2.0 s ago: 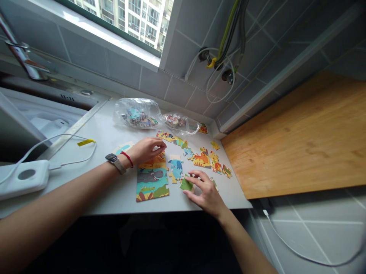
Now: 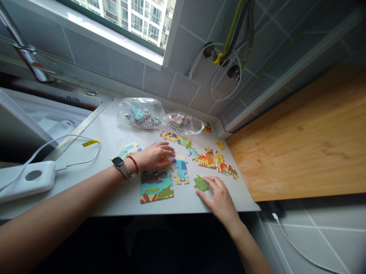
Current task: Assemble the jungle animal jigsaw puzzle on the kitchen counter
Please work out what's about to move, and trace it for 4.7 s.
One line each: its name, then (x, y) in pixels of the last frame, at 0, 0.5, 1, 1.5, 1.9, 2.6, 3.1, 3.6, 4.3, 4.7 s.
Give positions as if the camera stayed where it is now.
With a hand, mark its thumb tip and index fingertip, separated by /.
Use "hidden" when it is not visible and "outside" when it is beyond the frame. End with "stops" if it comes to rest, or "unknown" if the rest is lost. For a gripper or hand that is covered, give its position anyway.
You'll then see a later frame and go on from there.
green puzzle piece: (201, 183) (194, 169) (190, 149) (194, 147) stops
blue elephant puzzle section: (181, 170) (181, 170) (181, 170) (181, 170) (181, 170) (183, 174) (182, 163) (181, 154) (177, 149) (177, 149)
orange lion puzzle section: (206, 160) (206, 160) (205, 148) (206, 149) (206, 149) (207, 155) (204, 160) (197, 171) stops
lion face puzzle piece: hidden hidden hidden hidden hidden hidden hidden (225, 158) (225, 165) (226, 164)
left hand: (172, 163)/(175, 160) (172, 178)/(179, 173) (174, 182)/(178, 178) (174, 160)/(175, 162) (171, 152)/(171, 155) (178, 205)/(182, 195) (177, 182)/(181, 181) (176, 174)/(181, 169) (174, 167)/(177, 165) (174, 164)/(175, 163)
right hand: (199, 189)/(201, 177) (198, 176)/(192, 168) (196, 156)/(189, 151) (206, 155)/(208, 147) (206, 158)/(208, 149) (215, 166)/(208, 157) (213, 173)/(206, 164) (207, 184)/(201, 171) (219, 170)/(220, 159) (221, 169)/(221, 160)

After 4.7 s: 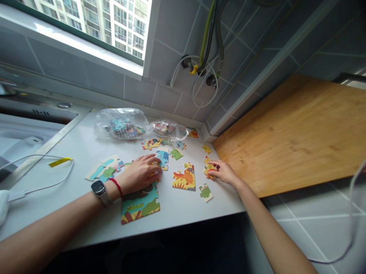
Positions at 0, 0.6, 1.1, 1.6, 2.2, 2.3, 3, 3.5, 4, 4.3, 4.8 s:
blue elephant puzzle section: (162, 158) (162, 158) (162, 158) (162, 158) (163, 159) (163, 160) (166, 168) (167, 173) (167, 183) (168, 190) (169, 192)
lion face puzzle piece: (213, 167) (179, 170) (179, 170) hidden hidden hidden hidden hidden (181, 178) (183, 182) hidden
left hand: (159, 174)/(161, 173) (159, 176)/(162, 173) (159, 175)/(161, 174) (159, 175)/(162, 173) (158, 177)/(163, 169) (158, 178)/(163, 171) (161, 184)/(165, 180) (155, 165)/(164, 161) (149, 158)/(158, 158) (148, 157)/(157, 158) (151, 159)/(157, 160)
right hand: (208, 173)/(208, 164) (182, 167)/(182, 161) (183, 166)/(181, 163) (171, 187)/(174, 167) (175, 191)/(177, 172) (176, 188)/(177, 170) (180, 188)/(179, 168) (179, 190)/(172, 175) (175, 209)/(167, 193) (177, 220)/(167, 202) (174, 218)/(168, 183)

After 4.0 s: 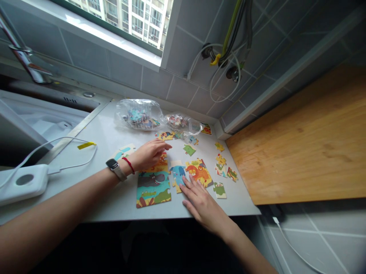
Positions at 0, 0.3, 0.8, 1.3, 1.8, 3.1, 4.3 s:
blue elephant puzzle section: (179, 176) (180, 182) (180, 184) (180, 180) (179, 172) stops
orange lion puzzle section: (200, 174) (202, 178) (203, 172) (202, 169) (203, 184) (201, 178) (202, 186)
left hand: (163, 150)/(171, 151) (162, 149)/(170, 151) (165, 151)/(170, 152) (163, 145)/(168, 146) (161, 137)/(164, 138) (168, 149)/(167, 151) (165, 149)/(163, 149)
right hand: (185, 202)/(178, 185) (187, 212)/(178, 194) (184, 210)/(179, 176) (182, 200)/(176, 170) (181, 189)/(173, 161) (207, 197)/(198, 172) (225, 202)/(219, 186)

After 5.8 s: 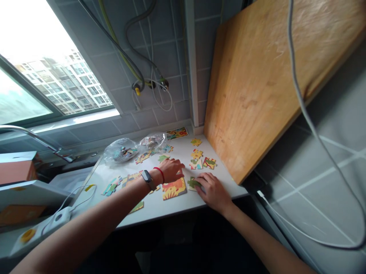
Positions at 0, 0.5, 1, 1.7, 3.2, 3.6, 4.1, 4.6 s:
green, cream and pink puzzle piece: (196, 164) (196, 163) (194, 163) (168, 185) (192, 184) (192, 181) (191, 184) (192, 181)
left hand: (183, 173)/(184, 167) (192, 171)/(192, 159) (193, 166)/(187, 161) (173, 188)/(167, 191) (189, 202)/(190, 204) (190, 215)/(192, 216) (191, 219)/(194, 221) (173, 200)/(176, 198)
right hand: (197, 185)/(194, 180) (197, 185)/(194, 180) (197, 184)/(194, 181) (197, 184)/(194, 179) (193, 194)/(193, 177) (192, 193)/(194, 175) (192, 193)/(193, 177) (193, 188)/(195, 172)

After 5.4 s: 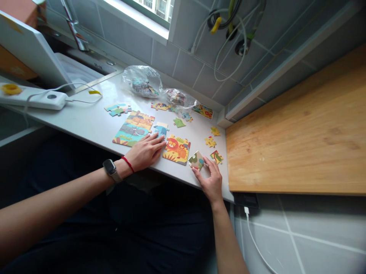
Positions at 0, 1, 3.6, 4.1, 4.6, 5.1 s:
green, cream and pink puzzle piece: (196, 161) (169, 119) (150, 112) stops
left hand: (161, 149)/(167, 144) (160, 154)/(165, 154) unknown
right hand: (195, 168)/(203, 157) (167, 128)/(174, 119) (149, 114)/(152, 110) (149, 114)/(151, 111) (167, 118)/(171, 117) (177, 127)/(183, 123)

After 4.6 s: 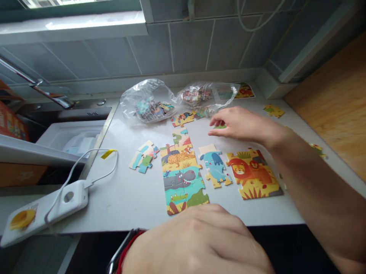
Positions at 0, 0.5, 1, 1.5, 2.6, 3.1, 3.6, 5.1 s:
green puzzle piece: (220, 126) (221, 129) (233, 124) stops
yellow puzzle piece with green patch: (274, 111) (274, 111) (274, 110) (274, 109) (239, 136) (209, 192) (215, 190) (233, 191)
right hand: (207, 134)/(208, 129) (222, 137)/(224, 125) (259, 119)/(260, 111) (275, 118)/(274, 108) (238, 130)/(238, 123) (206, 184)/(208, 177) (211, 181)/(211, 175) (236, 178)/(232, 169)

